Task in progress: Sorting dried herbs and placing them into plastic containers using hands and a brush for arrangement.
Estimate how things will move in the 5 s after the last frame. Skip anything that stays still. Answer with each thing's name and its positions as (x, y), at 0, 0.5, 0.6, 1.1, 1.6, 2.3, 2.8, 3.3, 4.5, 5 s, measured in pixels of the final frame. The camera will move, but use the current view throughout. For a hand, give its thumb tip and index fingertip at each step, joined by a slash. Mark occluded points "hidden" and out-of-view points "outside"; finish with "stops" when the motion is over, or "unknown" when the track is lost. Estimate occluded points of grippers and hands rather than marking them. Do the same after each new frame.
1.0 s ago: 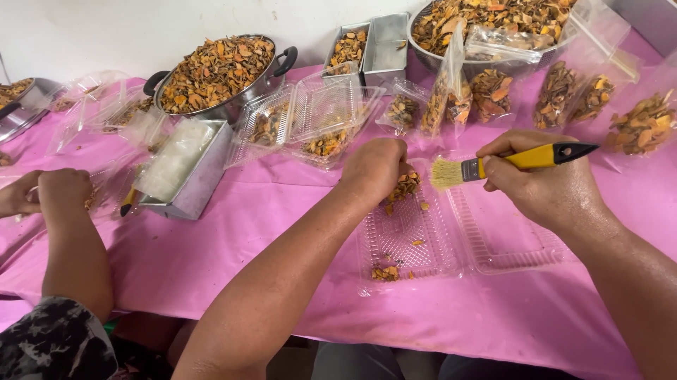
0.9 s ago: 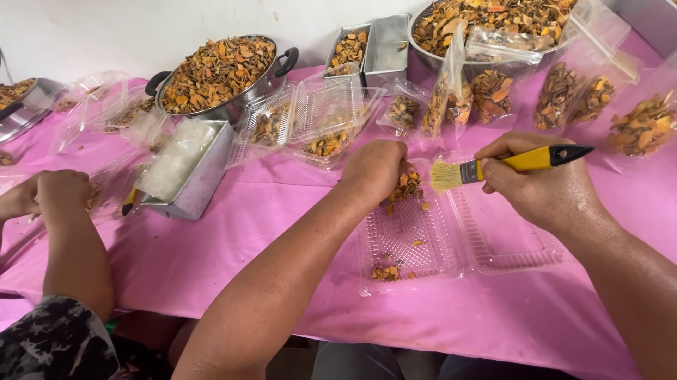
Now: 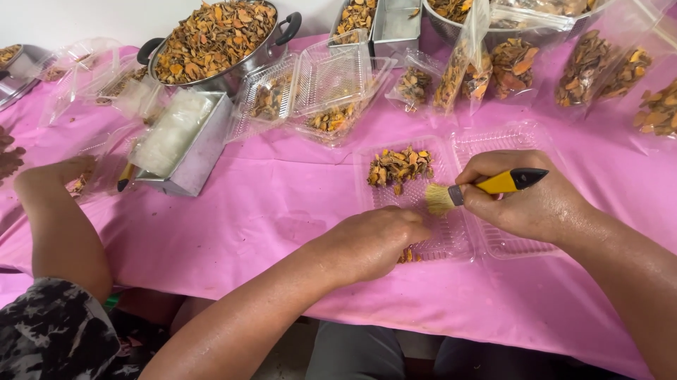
yellow-handled brush: (487, 188) (484, 189) (485, 189) (486, 187) (485, 185) (507, 168) (501, 169) (485, 186) (478, 192) (478, 194)
open clear plastic clamshell container: (461, 196) (461, 196) (461, 196) (451, 191) (444, 188) stops
pinch of dried orange herb pieces: (408, 255) (401, 259) (403, 259) (410, 261) (411, 260) (393, 175) (393, 154) hidden hidden hidden
left hand: (392, 242)/(429, 245) (378, 256)/(402, 268) (380, 259)/(389, 260) (394, 257)/(391, 260) (382, 257)/(390, 257) (394, 181)/(398, 170) (392, 155)/(402, 150) (370, 181)/(381, 190) (362, 257)/(375, 256) (383, 258)/(387, 252)
right hand: (463, 192)/(460, 195) (461, 194)/(456, 196) (461, 193)/(456, 197) (465, 192)/(460, 193) (466, 189)/(456, 189) (479, 167)/(468, 166) (475, 170)/(465, 171) (459, 192)/(455, 190) (457, 194)/(450, 194) (457, 196)/(449, 195)

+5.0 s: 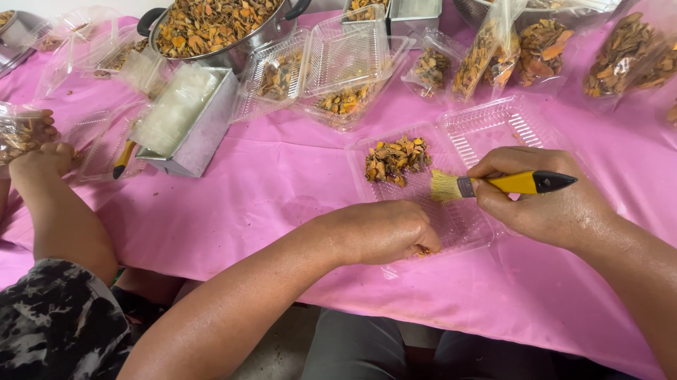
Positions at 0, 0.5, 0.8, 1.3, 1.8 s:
yellow-handled brush: (501, 185) (502, 185) (504, 184) (538, 164) (522, 169)
pinch of small dried herb crumbs: (421, 250) (426, 256) (425, 255) (410, 171) (393, 146)
left hand: (396, 248)/(402, 242) (422, 255)/(410, 260) (416, 253)/(407, 254) (410, 186)/(423, 179) (395, 144)/(405, 142)
right hand: (478, 186)/(470, 185) (480, 188)/(471, 186) (480, 187)/(472, 186) (502, 161)/(489, 154) (490, 169)/(481, 167)

